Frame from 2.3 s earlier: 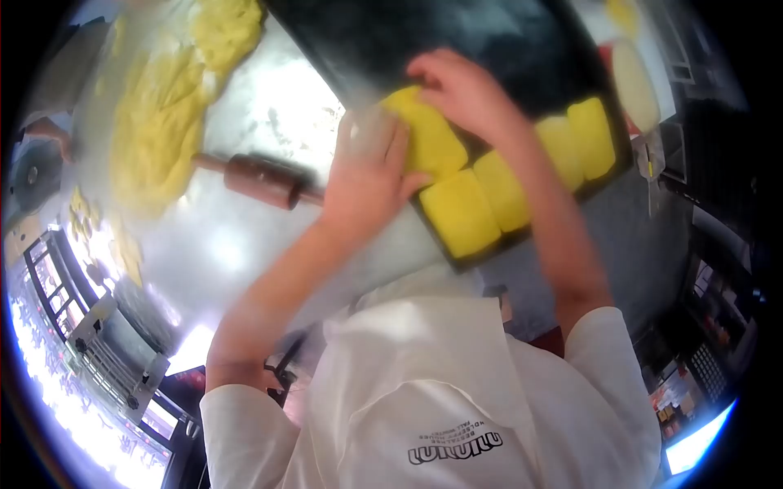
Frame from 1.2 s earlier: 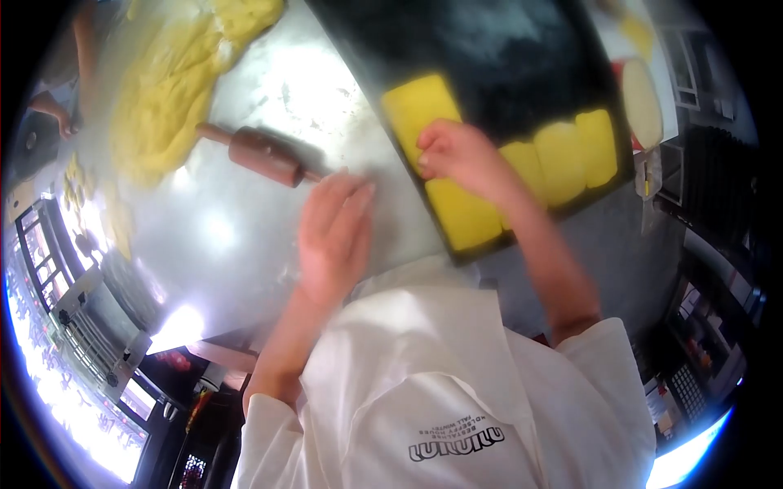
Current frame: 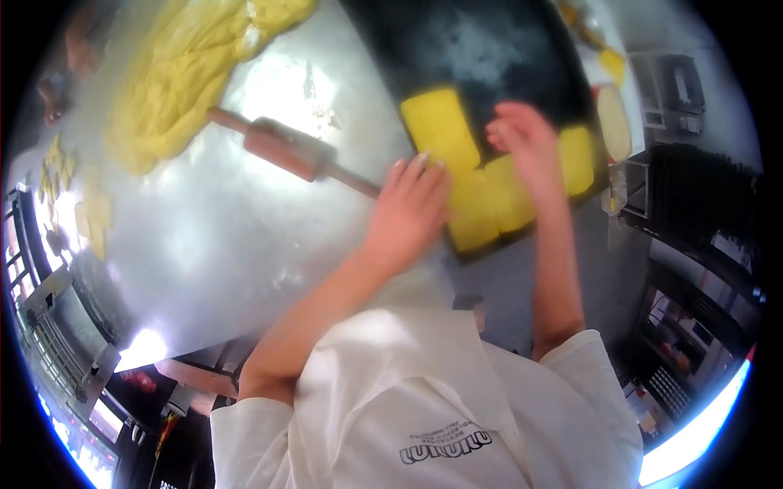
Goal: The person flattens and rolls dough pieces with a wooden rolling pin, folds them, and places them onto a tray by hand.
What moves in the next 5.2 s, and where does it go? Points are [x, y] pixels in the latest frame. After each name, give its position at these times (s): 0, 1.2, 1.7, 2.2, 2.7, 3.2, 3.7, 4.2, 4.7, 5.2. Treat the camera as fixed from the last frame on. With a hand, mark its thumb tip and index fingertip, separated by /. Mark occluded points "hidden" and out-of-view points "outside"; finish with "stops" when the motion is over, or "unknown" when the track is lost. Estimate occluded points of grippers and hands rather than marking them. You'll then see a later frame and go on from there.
wooden rolling pin: [289, 149] [279, 168] [293, 161] [293, 161] [277, 156] [222, 216] [203, 234] [293, 149] [292, 157] [280, 222]
flat yellow dough piece: hidden [100, 211] [107, 207] [94, 226] [198, 241] [195, 245] [195, 245] [204, 242] [241, 265] [236, 266]
left hand: [445, 211]/[449, 176] [87, 208]/[78, 203] [91, 198]/[86, 195] [99, 230]/[93, 229] [210, 249]/[176, 219] [152, 248]/[144, 232] [172, 237]/[175, 244] [199, 240]/[192, 234] [240, 283]/[220, 267] [215, 283]/[206, 260]
right hand: [499, 126]/[496, 112] [288, 185]/[288, 141] [301, 180]/[309, 143] [303, 177]/[308, 141] [278, 179]/[307, 138] [238, 238]/[239, 192] [209, 240]/[213, 194] [312, 161]/[330, 146] [309, 169]/[329, 152] [285, 251]/[305, 220]

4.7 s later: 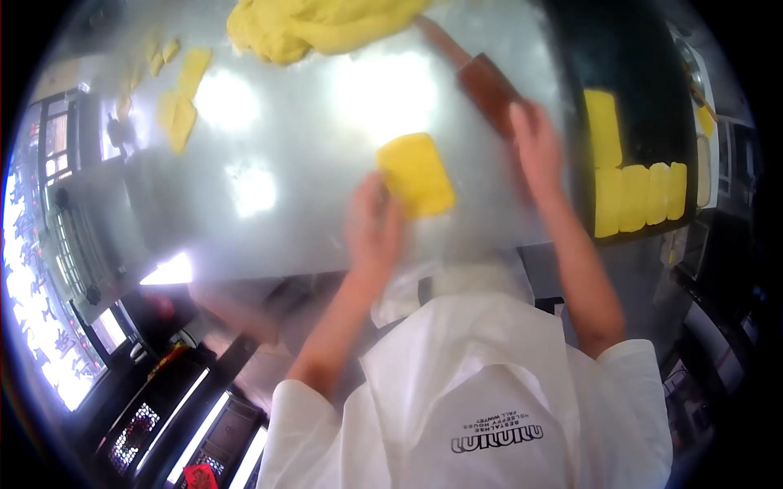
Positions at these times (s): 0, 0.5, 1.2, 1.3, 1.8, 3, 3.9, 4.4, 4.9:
wooden rolling pin: [493, 94] [469, 148] [492, 143] [492, 135] [415, 169] [494, 92] [491, 94] stops
left hand: [394, 199]/[378, 174] [363, 191]/[348, 167] [422, 171]/[375, 142] [441, 173]/[394, 137] [347, 177]/[345, 189] [436, 226]/[420, 167] [462, 209]/[433, 160] [454, 193]/[409, 153] [377, 201]/[361, 178]
right hand: [513, 109]/[521, 105] [466, 177]/[482, 158] [495, 177]/[516, 140] [498, 167]/[520, 129] [436, 169]/[434, 131] [502, 121]/[519, 95] [502, 126]/[520, 94] [419, 134]/[408, 129] [428, 137]/[430, 126]

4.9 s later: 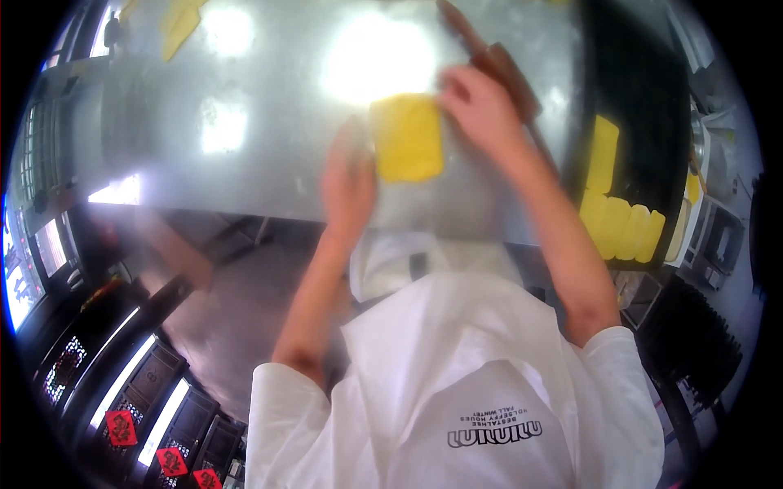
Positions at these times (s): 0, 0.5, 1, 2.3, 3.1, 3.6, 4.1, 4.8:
flat yellow dough piece: [407, 138] [407, 136] [411, 138] [625, 172] [621, 172] [629, 172] [621, 170] [622, 166]
left hand: [363, 151]/[353, 122] [348, 143]/[345, 119] [400, 99]/[395, 94] [647, 158]/[643, 148] [643, 151]/[640, 141] [631, 175]/[647, 162] [619, 200]/[630, 158] [606, 209]/[626, 189]
right hand: [437, 101]/[443, 91] [435, 163]/[454, 159] [456, 150]/[469, 154] [637, 197]/[632, 195] [637, 198]/[634, 209] [650, 203]/[648, 207] [642, 147]/[646, 145] [647, 167]/[648, 163]

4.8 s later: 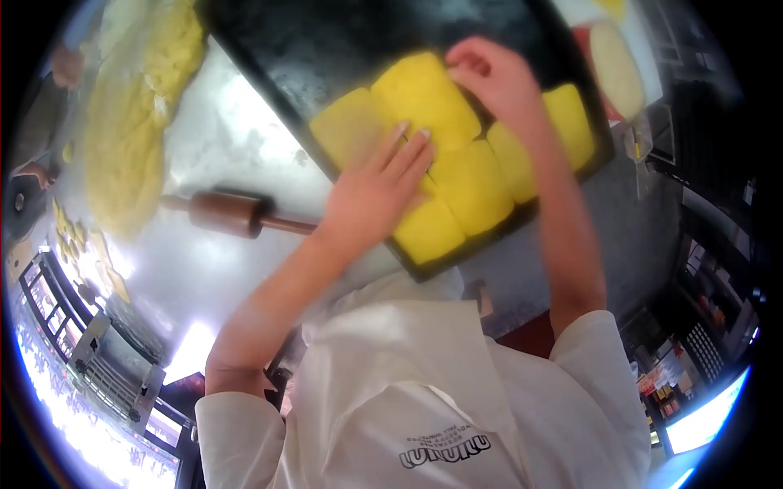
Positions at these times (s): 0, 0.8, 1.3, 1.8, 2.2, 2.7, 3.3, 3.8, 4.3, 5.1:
wooden rolling pin: [229, 213] [229, 213] [229, 213] [226, 212] [236, 225] [217, 199] [227, 192] [203, 207] [201, 204] [219, 244]
flat yellow dough piece: [103, 276] [103, 276] [103, 276] [103, 276] [103, 276] [110, 262] [95, 284] [169, 273] [184, 261] [176, 268]
left hand: [420, 197]/[429, 146] [454, 193]/[460, 132] [442, 192]/[447, 148] [242, 290]/[211, 273] [173, 290]/[156, 284] [100, 270]/[98, 270] [88, 289]/[88, 291] [174, 292]/[158, 285] [159, 262]/[149, 246] [153, 271]/[142, 257]
right hand: [453, 73]/[453, 63] [485, 110]/[478, 88] [451, 95]/[443, 69] [242, 245]/[225, 194] [243, 240]/[213, 217] [225, 215]/[203, 191] [236, 210]/[216, 183] [202, 235]/[195, 200] [207, 233]/[192, 201] [210, 275]/[223, 245]

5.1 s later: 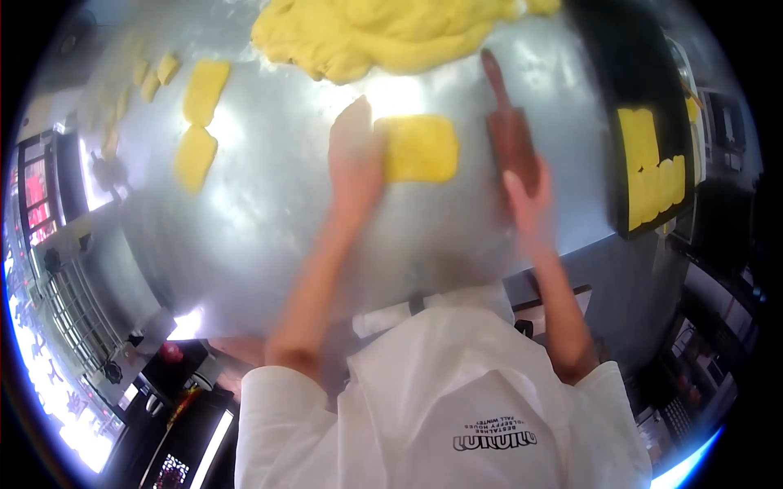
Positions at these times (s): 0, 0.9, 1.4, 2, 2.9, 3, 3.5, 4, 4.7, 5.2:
wooden rolling pin: [513, 149] [546, 146] [537, 149] [528, 153] [495, 195] [482, 200] [521, 176] [524, 161] [479, 195] [455, 214]
flat yellow dough piece: [415, 149] [442, 159] [450, 207] [448, 208] [444, 209] [440, 208] [444, 206] stops
left hand: [380, 132]/[362, 108] [443, 182]/[442, 170] [442, 183]/[442, 160] [450, 185]/[450, 169] [405, 218]/[380, 188] [418, 215]/[395, 185] [469, 221]/[453, 181] [479, 198]/[442, 155] [365, 207]/[361, 194] [386, 229]/[380, 244]
right hand: [511, 172]/[535, 150] [539, 172]/[576, 151] [534, 176]/[566, 151] [529, 179]/[559, 149] [494, 226]/[502, 196] [483, 232]/[492, 201] [524, 204]/[534, 171] [531, 192]/[536, 166] [503, 214]/[495, 165] [476, 222]/[467, 174]

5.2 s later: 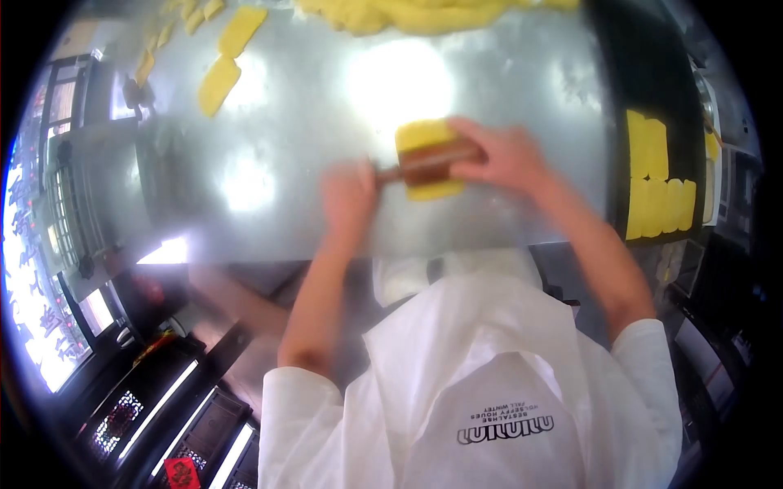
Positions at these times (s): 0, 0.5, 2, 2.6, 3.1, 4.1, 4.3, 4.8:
wooden rolling pin: [438, 161] [459, 144] [507, 138] [452, 179] [532, 99] stops
flat yellow dough piece: [431, 159] [431, 159] [431, 159] [432, 160] [439, 164] [522, 199] [627, 184] [697, 169]
left hand: [368, 164]/[361, 181] [345, 154]/[351, 143] [444, 159]/[422, 120] [391, 173]/[385, 186] [431, 132]/[423, 114] [503, 186]/[509, 174] [633, 168]/[629, 158] [696, 148]/[691, 143]
right hand: [456, 170]/[456, 124] [480, 148]/[488, 114] [511, 168]/[526, 133] [484, 198]/[480, 149] [543, 127]/[563, 106] [556, 185]/[543, 162] [606, 190]/[590, 165] [690, 179]/[684, 177]

